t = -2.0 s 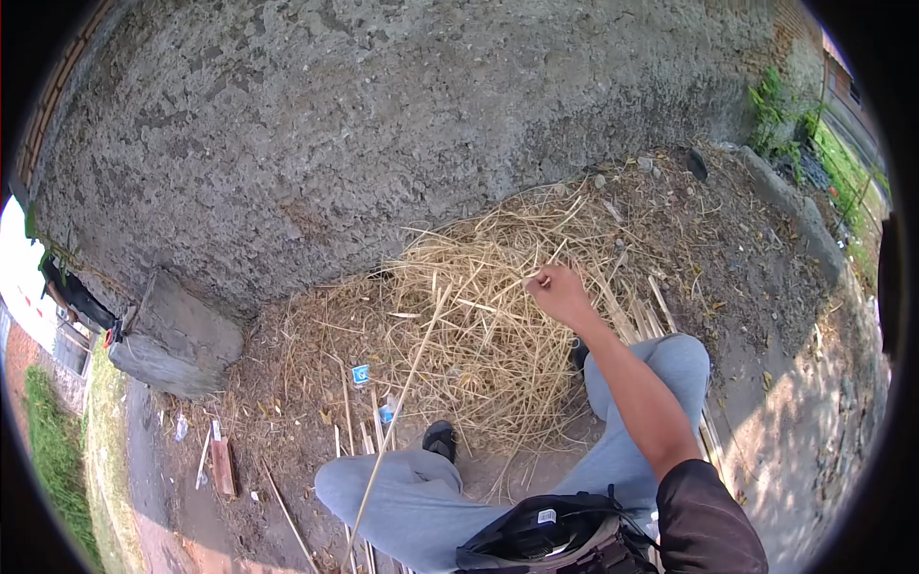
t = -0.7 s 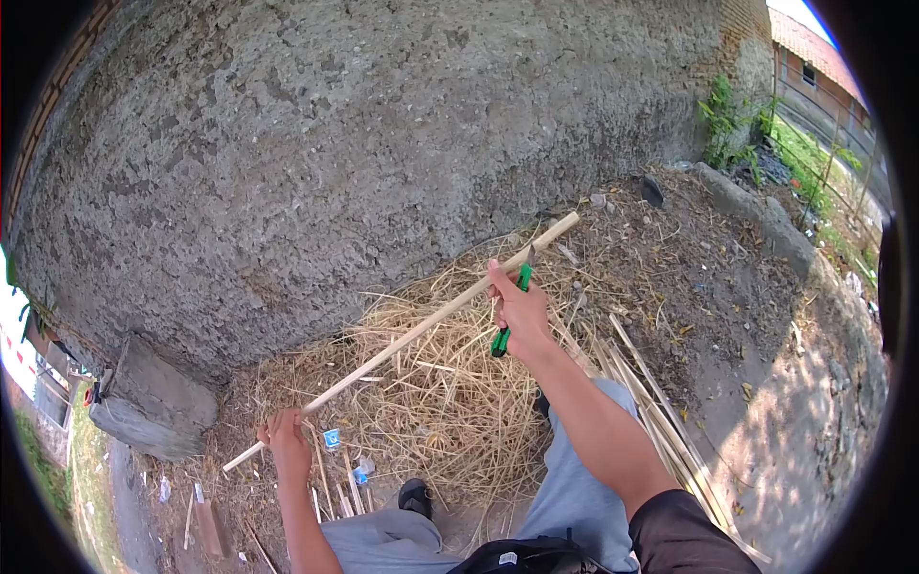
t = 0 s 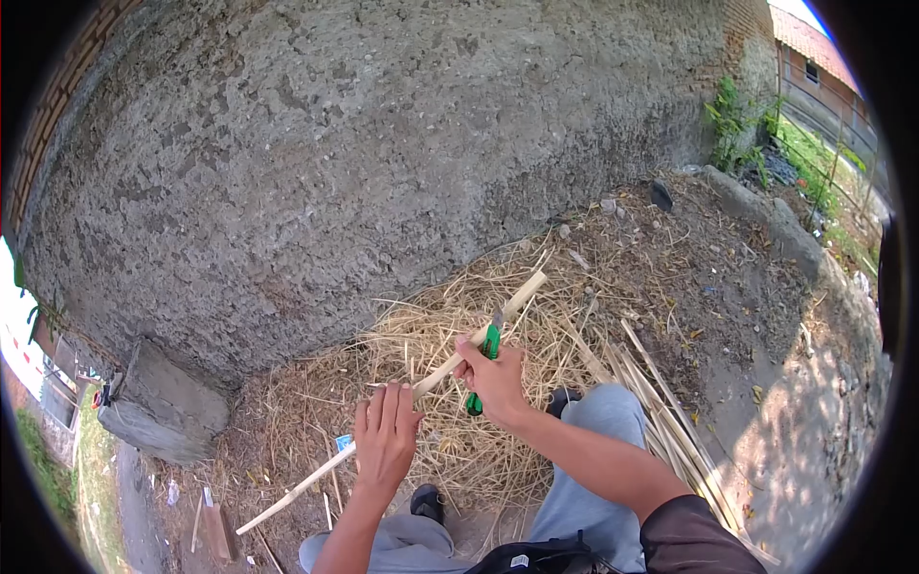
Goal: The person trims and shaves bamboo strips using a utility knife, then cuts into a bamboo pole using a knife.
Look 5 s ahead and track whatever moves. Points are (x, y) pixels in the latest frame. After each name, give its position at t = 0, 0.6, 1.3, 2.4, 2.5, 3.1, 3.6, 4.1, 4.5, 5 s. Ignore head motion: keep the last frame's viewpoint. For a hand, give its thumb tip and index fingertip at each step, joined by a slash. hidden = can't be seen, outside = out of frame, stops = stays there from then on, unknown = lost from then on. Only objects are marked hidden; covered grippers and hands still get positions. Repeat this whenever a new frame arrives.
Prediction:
green utility knife: (487, 359) (493, 349) (457, 391) (458, 404) (451, 420) (449, 418) (446, 418) (438, 428) (465, 355) (438, 431)
thin bamboo strip: (405, 397) (375, 436) (405, 492) (397, 517) (399, 511) (404, 510) (399, 508) (405, 507) (390, 525) (413, 510)
left hand: (413, 417)/(401, 391) (364, 458)/(382, 469) (404, 491)/(416, 512) (394, 526)/(403, 546) (397, 521)/(407, 541) (405, 525)/(406, 537) (398, 528)/(401, 538) (403, 528)/(405, 541) (391, 549)/(397, 558) (410, 531)/(416, 546)
right hand: (461, 338)/(457, 356) (481, 351)/(486, 331) (446, 396)/(448, 384) (446, 401)/(452, 399) (437, 423)/(445, 418) (440, 416)/(444, 408) (429, 419)/(435, 415) (427, 432)/(430, 424) (457, 360)/(464, 360) (428, 439)/(434, 431)

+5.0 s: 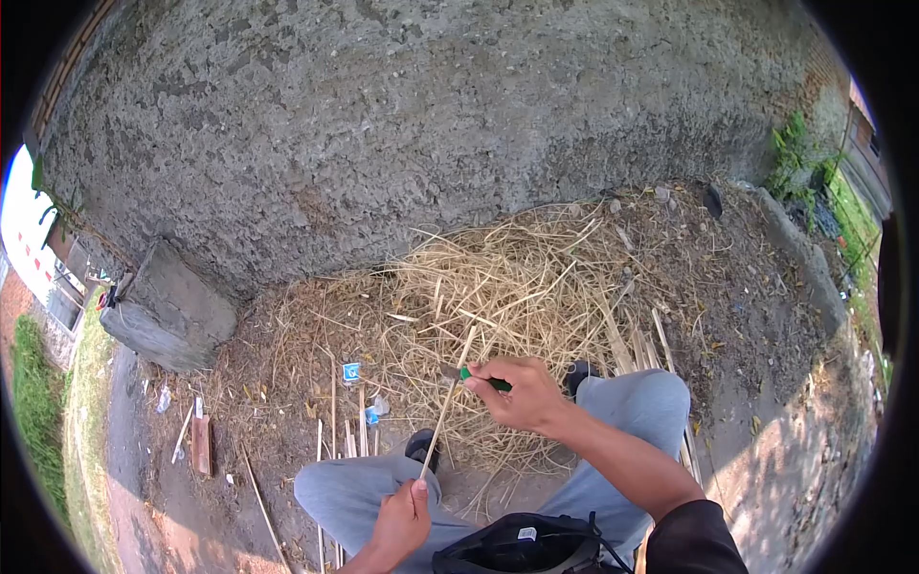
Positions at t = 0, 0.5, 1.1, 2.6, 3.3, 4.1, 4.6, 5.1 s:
green utility knife: (482, 379) (528, 318) (499, 371) (490, 376) (522, 367) (568, 341) (718, 420) (642, 510)
thin bamboo strip: (428, 459) (414, 464) (429, 456) (425, 463) (409, 437) (242, 428) hidden hidden
left hand: (423, 483)/(422, 500) (401, 487)/(417, 498) (416, 472)/(428, 491) (404, 476)/(421, 507) (396, 433)/(410, 473) (241, 416)/(250, 425) (336, 512)/(331, 516) (347, 524)/(343, 530)
right hand: (470, 385)/(476, 377) (526, 312)/(527, 319) (483, 376)/(489, 372) (475, 382)/(482, 379) (483, 363)/(482, 363) (536, 327)/(532, 339) (706, 423)/(707, 426) (625, 522)/(650, 511)

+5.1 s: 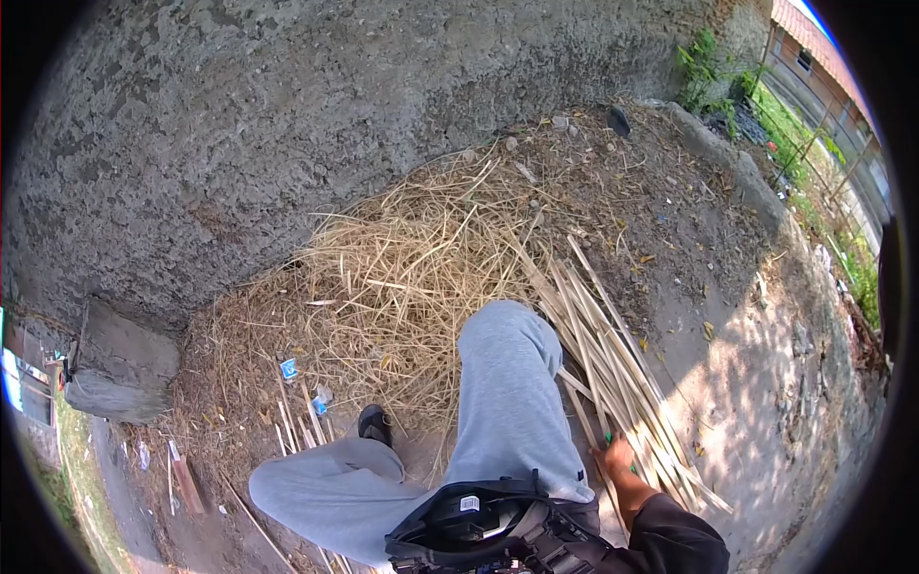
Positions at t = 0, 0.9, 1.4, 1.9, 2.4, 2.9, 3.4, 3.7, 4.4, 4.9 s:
green utility knife: (607, 438) (622, 433) (644, 425) (640, 273) (402, 257) (413, 266) (420, 263) (541, 187) (528, 179) (532, 180)
wide bamboo strip with a node: hidden hidden (630, 357) (537, 199) (343, 281) (348, 291) (329, 283) (302, 283) (304, 298) (299, 292)
left hand: (323, 517)/(324, 524) (325, 523)/(328, 532) (323, 525)/(327, 534) (204, 474)/(193, 468) (283, 324)/(276, 299) (296, 338)/(286, 324) (267, 333)/(265, 333) (240, 347)/(240, 351) (241, 360)/(242, 365) (236, 354)/(237, 358)
right hand: (593, 453)/(616, 436) (614, 441)/(619, 435) (639, 422)/(644, 418) (627, 263)/(626, 248) (382, 262)/(371, 255) (388, 270)/(377, 263) (389, 243)/(384, 229) (533, 138)/(534, 140) (511, 135)/(509, 144) (503, 141)/(510, 140)

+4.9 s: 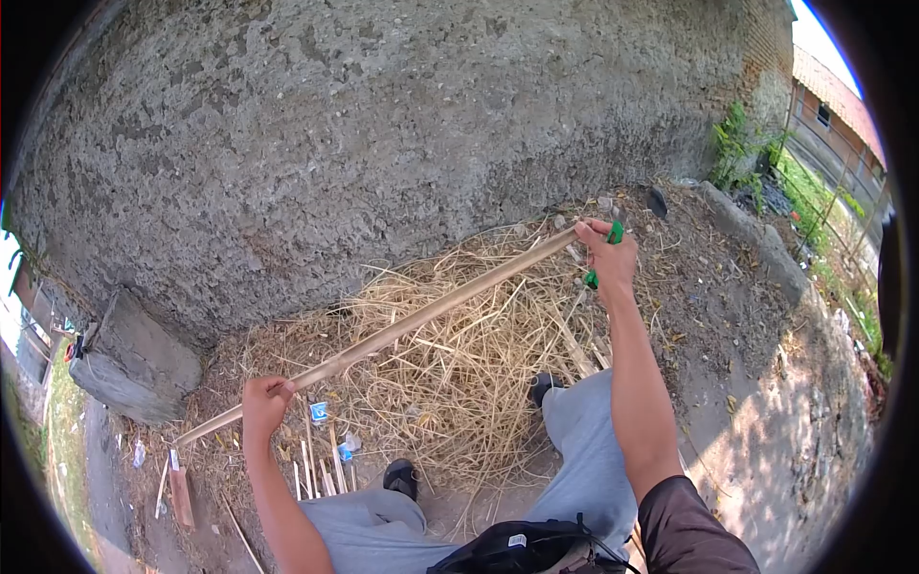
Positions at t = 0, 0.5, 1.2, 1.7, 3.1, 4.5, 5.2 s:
green utility knife: (602, 261) (611, 263) (623, 272) (569, 298) (547, 297) (469, 345) (474, 336)
wide bamboo strip with a node: (379, 339) (374, 346) (390, 351) (347, 366) (407, 329) (416, 356) (365, 353)
left hand: (291, 386)/(291, 391) (292, 382)/(287, 379) (341, 391)/(318, 377) (337, 371)/(328, 375) (330, 369)/(318, 358) (401, 384)/(380, 362) (352, 378)/(335, 369)
right hand: (581, 224)/(585, 224) (593, 229)/(599, 232) (623, 224)/(622, 237) (534, 293)/(550, 276) (532, 291)/(524, 281) (456, 339)/(447, 327) (468, 344)/(462, 319)

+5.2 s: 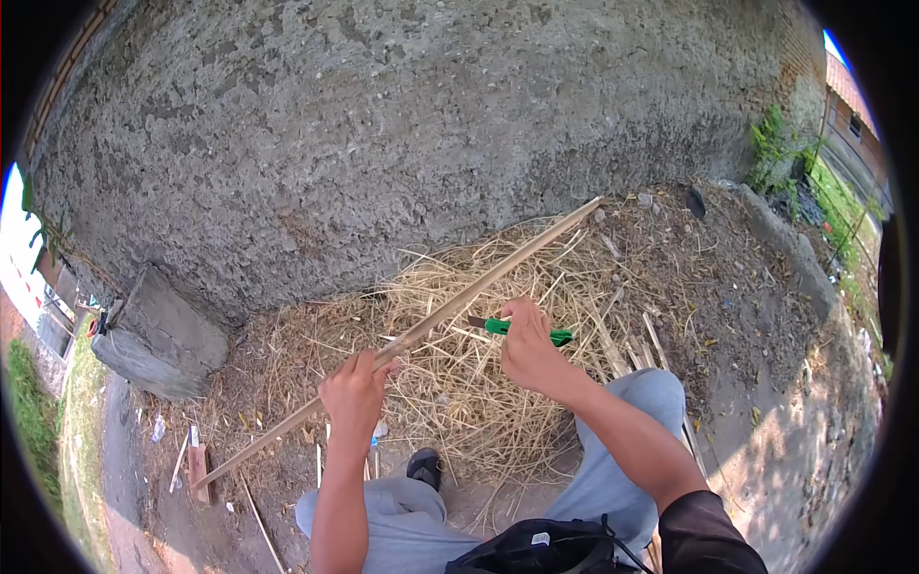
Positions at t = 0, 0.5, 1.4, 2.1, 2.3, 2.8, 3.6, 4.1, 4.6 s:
green utility knife: (520, 330) (530, 298) (506, 361) (490, 375) (479, 392) (472, 406) (471, 398) (545, 315) (547, 326)
wide bamboo strip with a node: (405, 342) (394, 359) (478, 375) (461, 383) (455, 384) (447, 387) (445, 380) (489, 397) (461, 453)
left hand: (390, 367)/(373, 357) (360, 438)/(358, 448) (464, 394)/(475, 402) (455, 410)/(474, 414) (448, 407)/(468, 416) (437, 410)/(454, 424) (432, 411)/(450, 429) (454, 461)/(463, 483) (401, 542)/(405, 565)
right hand: (512, 337)/(509, 311) (524, 302)/(529, 285) (481, 353)/(482, 363) (490, 377)/(485, 355) (478, 396)/(476, 381) (469, 413)/(469, 404) (469, 407)/(473, 400) (534, 318)/(543, 320) (539, 323)/(543, 325)

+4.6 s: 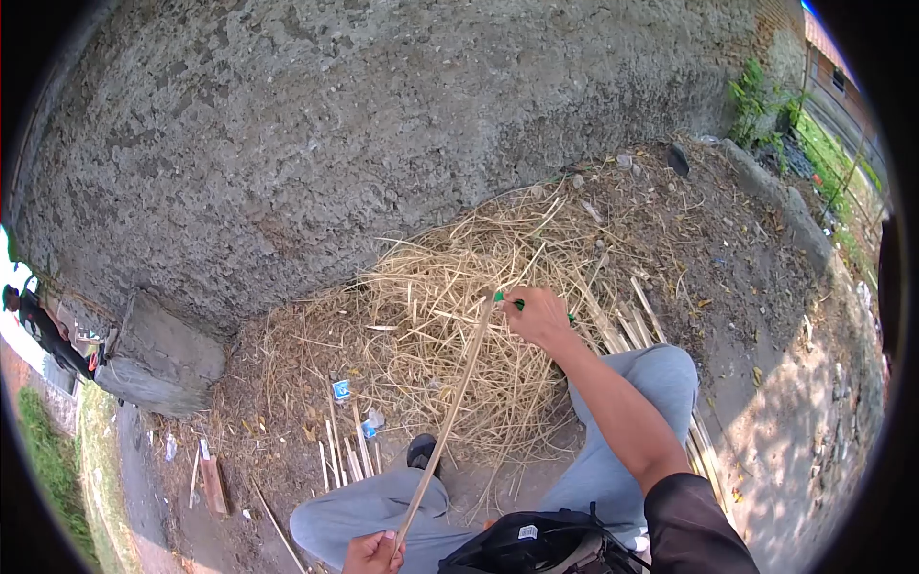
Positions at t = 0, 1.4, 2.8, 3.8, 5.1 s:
green utility knife: (520, 304) (478, 306) (450, 378) (438, 378) (438, 381)
wide bamboo strip with a node: (441, 442) (410, 371) (428, 381) (421, 363) (428, 368)
left hand: (389, 535)/(396, 557) (419, 454)/(400, 422) (422, 398)/(435, 426) (427, 426)/(423, 424) (434, 433)/(428, 433)
right hand: (510, 301)/(516, 303) (468, 302)/(464, 297) (447, 386)/(443, 368) (442, 385)/(437, 374) (445, 390)/(443, 377)

